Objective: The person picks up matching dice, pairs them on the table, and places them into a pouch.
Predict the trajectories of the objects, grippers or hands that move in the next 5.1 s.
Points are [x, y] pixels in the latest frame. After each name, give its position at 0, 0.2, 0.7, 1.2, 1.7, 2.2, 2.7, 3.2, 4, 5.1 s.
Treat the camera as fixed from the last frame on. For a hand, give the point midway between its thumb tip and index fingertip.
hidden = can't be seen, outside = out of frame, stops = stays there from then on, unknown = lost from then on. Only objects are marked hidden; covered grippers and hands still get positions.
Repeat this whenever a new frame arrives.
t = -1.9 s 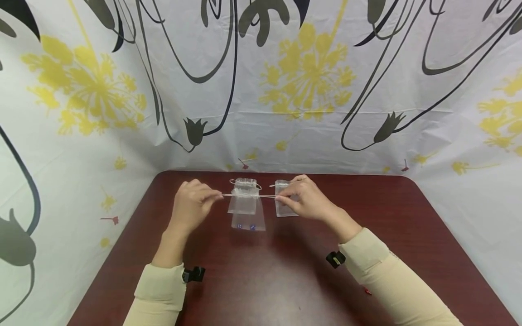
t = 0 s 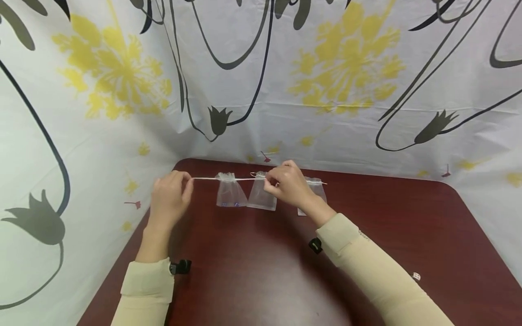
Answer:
left hand: [194, 180] [190, 178] [192, 175] [195, 166] [216, 174] [248, 186] [259, 199] [263, 202] [271, 204] [270, 211]
right hand: [274, 183] [267, 182] [257, 179] [257, 167] [276, 168] [293, 175] [316, 186] [336, 192] [380, 208] [402, 226]

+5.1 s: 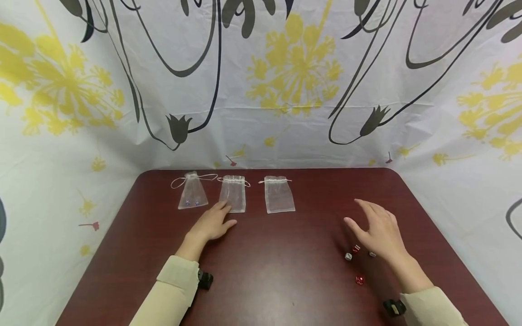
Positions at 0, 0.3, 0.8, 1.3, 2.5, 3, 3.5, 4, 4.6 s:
small white die: [348, 256] [348, 256] [349, 256] [350, 255] [343, 213] [314, 210] [288, 211] [266, 221] [256, 243]
right hand: [355, 210] [352, 223] [345, 249] [348, 255] [343, 216] [316, 213] [290, 213] [268, 225] [257, 246]

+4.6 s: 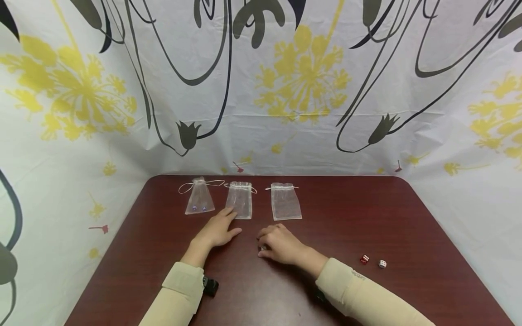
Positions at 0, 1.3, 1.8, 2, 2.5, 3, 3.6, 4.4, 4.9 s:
small white die: [383, 264] [383, 264] [383, 264] [383, 264] [383, 264] [383, 264] [383, 253] [385, 238] [359, 223]
right hand: [263, 252] [285, 204] [320, 203] [334, 203] [360, 210] [371, 232] [379, 255] [386, 240] [362, 226]

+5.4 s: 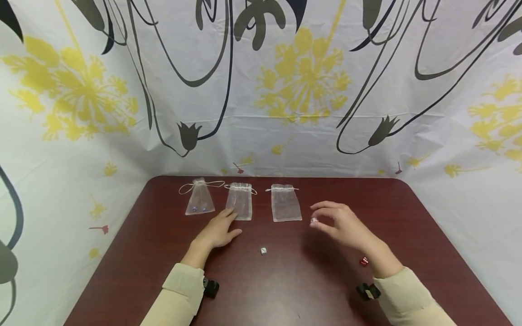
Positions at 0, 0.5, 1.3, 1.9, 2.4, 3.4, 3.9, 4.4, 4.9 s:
sheer white drawstring pouch: [240, 201] [240, 201] [240, 201] [240, 201] [240, 202] [254, 198] [263, 196] [270, 203] [273, 205]
small white die: [314, 221] [284, 243] [285, 252] stops
right hand: [316, 224] [288, 245] [286, 251] [288, 220] [290, 206] [295, 195] [295, 191] [288, 192] [288, 198]

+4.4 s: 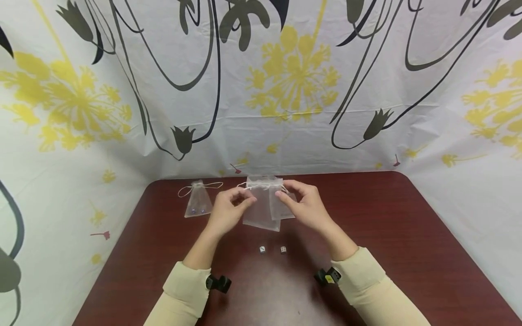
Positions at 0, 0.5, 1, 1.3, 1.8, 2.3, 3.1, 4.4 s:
sheer white drawstring pouch: [263, 202] [265, 204] [268, 211] [265, 214] [261, 222] [260, 215] [254, 226] [239, 209]
left hand: [260, 200] [255, 193] [256, 191] [255, 192] [258, 199] [250, 205] [251, 217] [227, 205]
right hand: [281, 190] [281, 196] [279, 194] [277, 194] [273, 202] [278, 203] [266, 208] [268, 232]

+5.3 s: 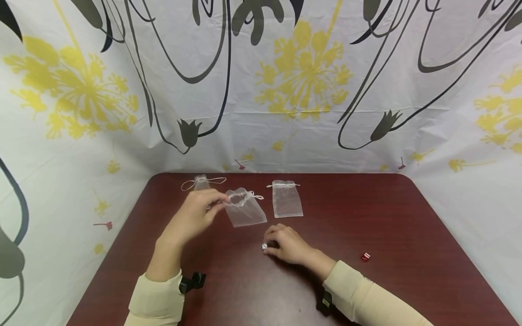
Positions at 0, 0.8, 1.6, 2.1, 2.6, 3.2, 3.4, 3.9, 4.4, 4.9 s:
sheer white drawstring pouch: [245, 207] [247, 212] [258, 216] [260, 219] [256, 216] [255, 213] [256, 212] [254, 214] stops
small white die: [264, 246] [279, 200] [273, 194] [255, 199] [254, 230] stops
left hand: [233, 204] [238, 206] [252, 209] [255, 209] [255, 209] [253, 207] [253, 207] [251, 209] stops
right hand: [268, 249] [283, 201] [276, 196] [259, 202] [263, 196] [286, 197] [290, 197] [290, 214] [286, 235] [287, 249]

